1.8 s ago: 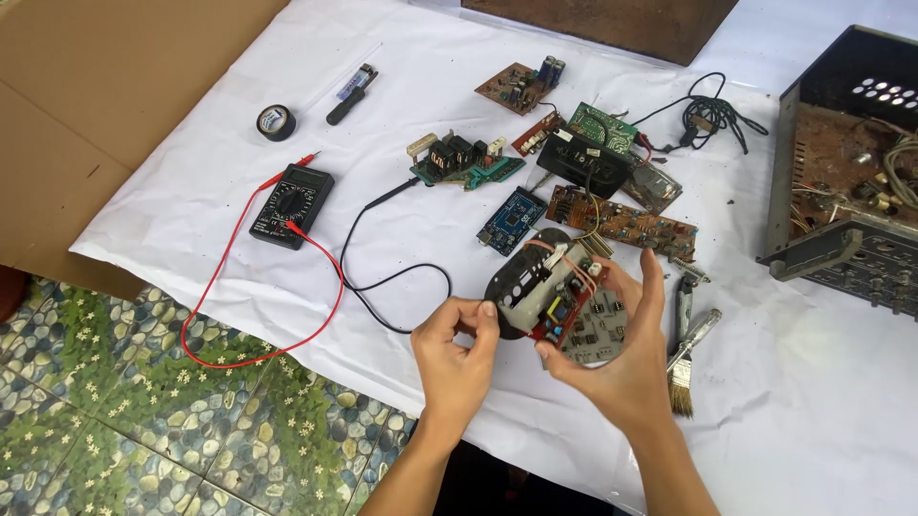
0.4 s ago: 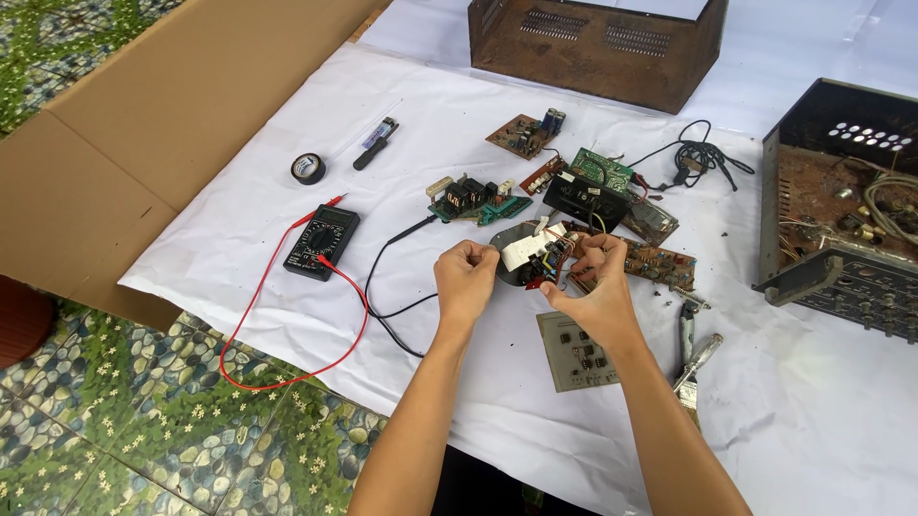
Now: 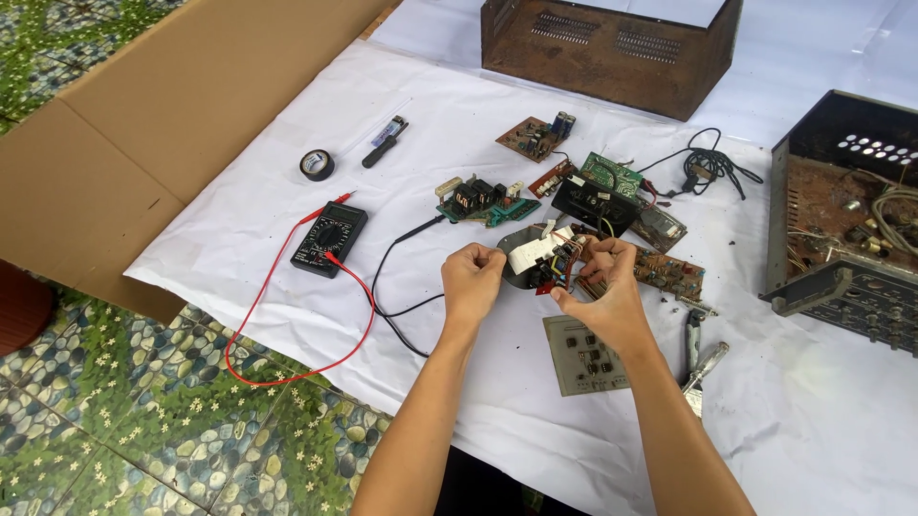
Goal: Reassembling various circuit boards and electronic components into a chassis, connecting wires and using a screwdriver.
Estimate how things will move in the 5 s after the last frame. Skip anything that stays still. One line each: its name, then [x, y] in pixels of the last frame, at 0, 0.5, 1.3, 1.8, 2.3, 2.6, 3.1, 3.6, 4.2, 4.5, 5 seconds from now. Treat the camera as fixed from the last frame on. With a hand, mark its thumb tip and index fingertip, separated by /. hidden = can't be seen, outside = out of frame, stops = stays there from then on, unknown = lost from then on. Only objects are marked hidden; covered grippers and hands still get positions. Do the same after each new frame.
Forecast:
black oval plate assembly with white bracket and red circuit boards: [542, 255] [538, 259] [504, 269] [518, 268] [546, 261] [551, 254] [555, 254] [557, 238] [550, 241] [549, 279] [533, 299]
left hand: [495, 260]/[502, 268] [492, 261]/[500, 268] [460, 262]/[467, 272] [472, 273]/[480, 285] [502, 294]/[503, 299] [503, 277]/[509, 282] [508, 253]/[509, 262] [507, 257]/[507, 266] [492, 243]/[499, 252] [489, 263]/[498, 272] [489, 272]/[495, 283]
right hand: [557, 291]/[599, 253] [556, 297]/[594, 256] [604, 279]/[590, 271] [568, 300]/[565, 300] [591, 299]/[593, 311] [604, 304]/[595, 311] [608, 309]/[602, 319] [578, 325]/[577, 343] [605, 324]/[600, 308] [614, 282]/[625, 257] [586, 302]/[589, 292]

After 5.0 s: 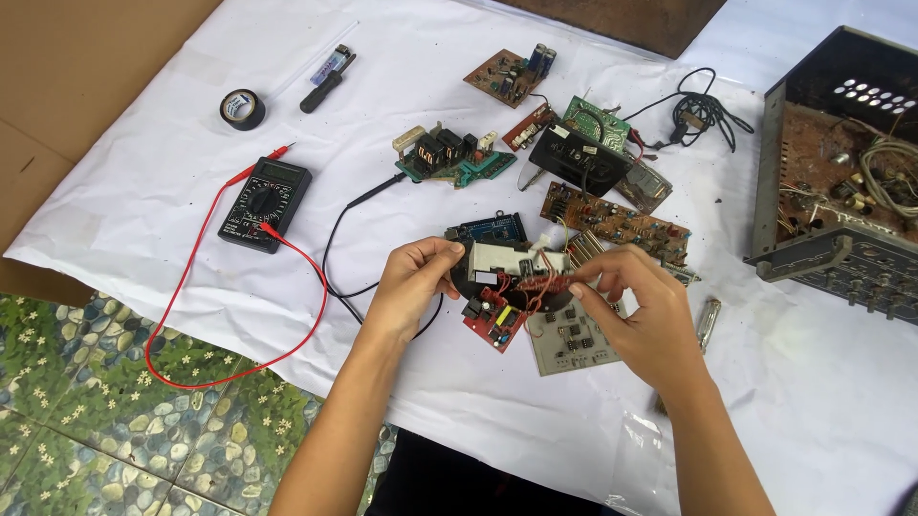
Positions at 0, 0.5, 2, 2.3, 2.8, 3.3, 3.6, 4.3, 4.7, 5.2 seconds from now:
black oval plate assembly with white bracket and red circuit boards: [514, 280] [502, 284] [500, 278] [490, 289] [495, 287] stops
left hand: [461, 246]/[468, 258] [490, 373]/[464, 335] [413, 263]/[384, 222] [427, 329]/[437, 345] [485, 338]/[478, 341] [483, 339]/[474, 340] [483, 340]/[474, 341] [474, 335]/[465, 350] [473, 334]/[465, 352] [473, 325]/[459, 342]
right hand: [576, 286]/[580, 276] [549, 303]/[546, 296] [504, 312]/[507, 308] [552, 322]/[549, 318] [513, 335]/[513, 328] [509, 332]/[505, 327] [507, 321]/[511, 340] [512, 320]/[525, 348] [512, 323]/[520, 348] [512, 324]/[529, 350]

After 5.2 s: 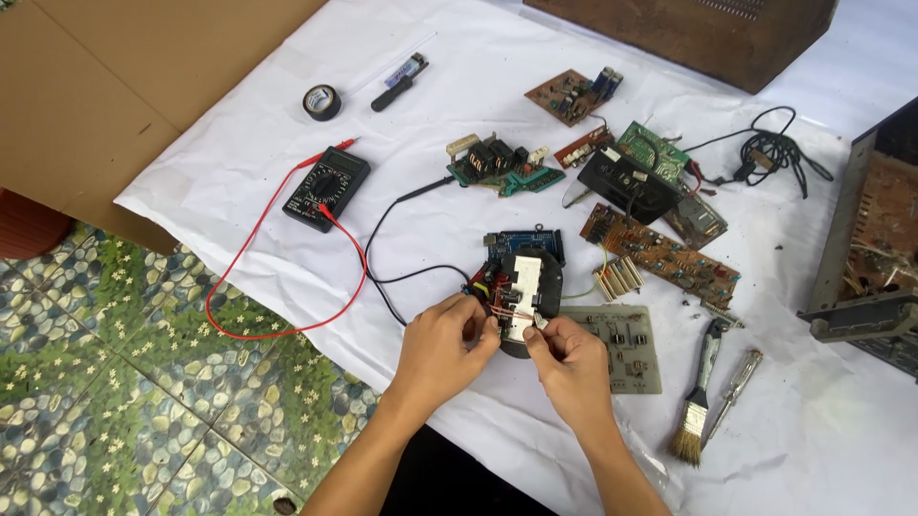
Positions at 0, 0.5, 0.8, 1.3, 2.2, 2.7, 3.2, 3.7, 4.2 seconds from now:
black oval plate assembly with white bracket and red circuit boards: [524, 297] [525, 294] [525, 291] [522, 293] [507, 311] [512, 323] [511, 322] [501, 311] [511, 315]
left hand: [490, 323]/[474, 337] [491, 318]/[487, 335] [501, 331]/[489, 343] [496, 331]/[481, 344] [460, 337]/[452, 360] [471, 362]/[462, 377] [466, 358]/[461, 376] [461, 349]/[471, 370] [463, 340]/[468, 367]
right hand: [530, 330]/[542, 359] [533, 332]/[531, 353] [534, 327]/[553, 356] [535, 333]/[541, 349] [526, 371]/[540, 400] [550, 379]/[552, 398] [547, 383]/[554, 387] [526, 393]/[537, 375] [533, 368]/[536, 370]

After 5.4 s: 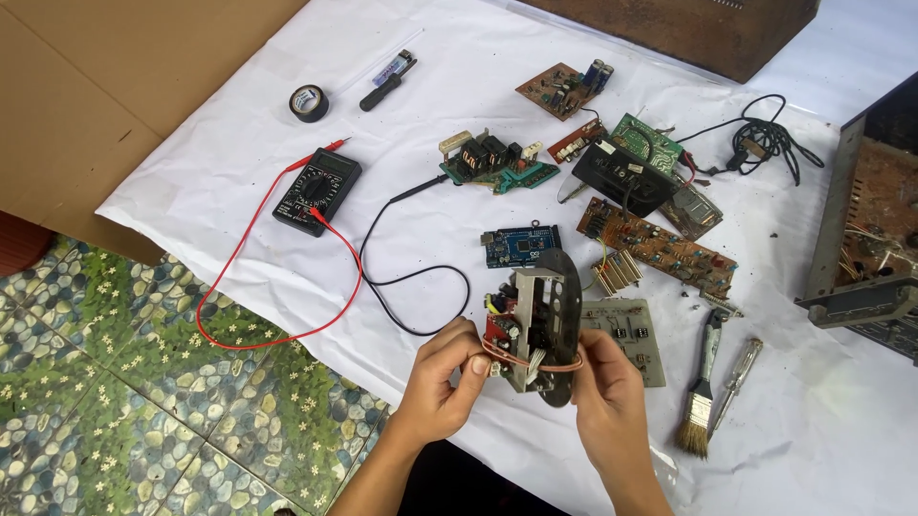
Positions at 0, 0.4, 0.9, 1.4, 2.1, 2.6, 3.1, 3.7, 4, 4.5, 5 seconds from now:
black oval plate assembly with white bracket and red circuit boards: [541, 325] [538, 305] [543, 276] [541, 274] [529, 292] [529, 285] [536, 292] [521, 300] [520, 304] [516, 303] [534, 311]
left hand: [483, 356]/[482, 375] [491, 340]/[480, 358] [524, 323]/[515, 343] [510, 301]/[503, 326] [487, 299]/[478, 297] [524, 319]/[521, 316] [528, 320]/[527, 322] [526, 339]/[513, 328] [520, 333]/[511, 333] [509, 317]/[501, 315] [528, 307]/[531, 306]
right hand: [576, 346]/[554, 347] [560, 352]/[563, 368] [582, 310]/[576, 326] [576, 303]/[573, 324] [565, 310]/[561, 324] [562, 310]/[561, 333] [569, 312]/[571, 330] [544, 329]/[544, 326] [542, 339]/[540, 342] [539, 335]/[549, 344] [571, 322]/[577, 333]

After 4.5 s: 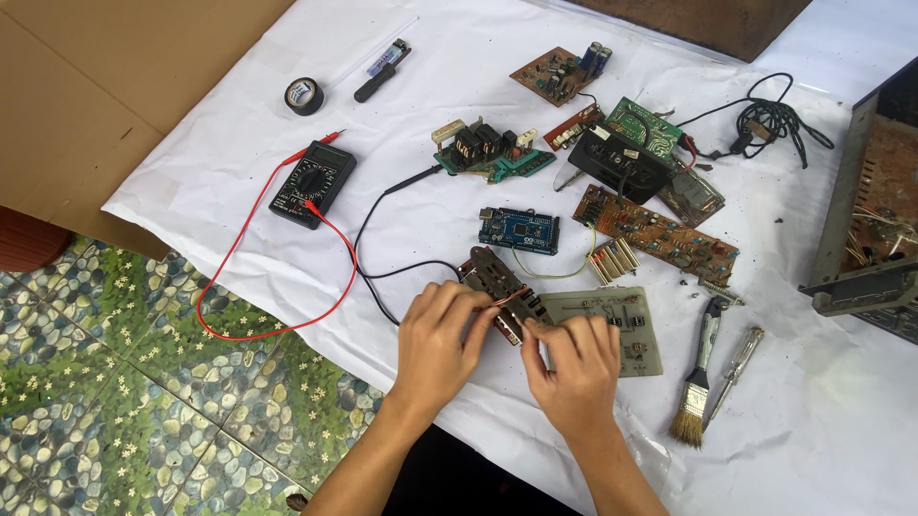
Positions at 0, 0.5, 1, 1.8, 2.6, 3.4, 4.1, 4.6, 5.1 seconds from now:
black oval plate assembly with white bracket and red circuit boards: [503, 292] [520, 300] [597, 283] [601, 299] [524, 291] [546, 311] [548, 311] [544, 305] [544, 304]
black panel module with green circuit board: [625, 152] [625, 152] [625, 152] [625, 152] [625, 152] [625, 152] [701, 123] [785, 158] [785, 158]
left hand: [495, 306]/[488, 304] [511, 296]/[514, 295] [551, 324]/[551, 312] [558, 310]/[559, 311] [487, 287]/[495, 283] [510, 301]/[509, 310] [514, 324]/[507, 322] [515, 315]/[511, 315] [514, 312]/[510, 313]
right hand: [527, 324]/[537, 333] [560, 311]/[565, 322] [643, 295]/[636, 296] [649, 307]/[643, 312] [545, 324]/[549, 330] [669, 248]/[680, 246] [727, 147]/[740, 127] [592, 144]/[576, 151] [585, 168]/[585, 167]

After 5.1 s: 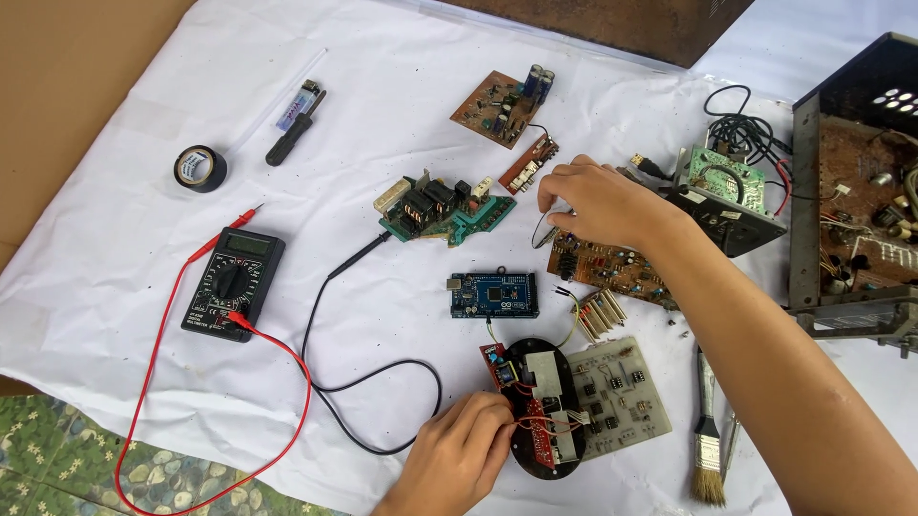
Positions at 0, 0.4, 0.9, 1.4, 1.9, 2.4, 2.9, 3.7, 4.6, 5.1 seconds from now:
black oval plate assembly with white bracket and red circuit boards: [542, 407] [540, 413] [544, 413] [636, 448] [871, 450] [813, 361] [866, 360] [669, 382] [624, 378] [624, 378]
small coil of solder wire: [546, 235] [579, 143] [575, 160] [575, 160] [575, 160] [575, 160] [575, 160] [575, 160] [585, 131] [748, 119]
left hand: [510, 423]/[506, 424] [510, 425]/[505, 424] [499, 422]/[510, 418] [549, 401]/[596, 391] [781, 387]/[760, 392] [814, 410]/[779, 365] [855, 333]/[830, 324] [629, 346]/[627, 359] [586, 148]/[575, 144] [811, 139]/[765, 129]
right hand: [551, 220]/[550, 217] [605, 141]/[596, 143] [710, 109]/[674, 206] [641, 416]/[616, 391] [817, 401]/[818, 412] [816, 356]/[807, 358] [863, 334]/[845, 343] [720, 370]/[690, 320] [806, 353]/[779, 280] outside/[911, 161]

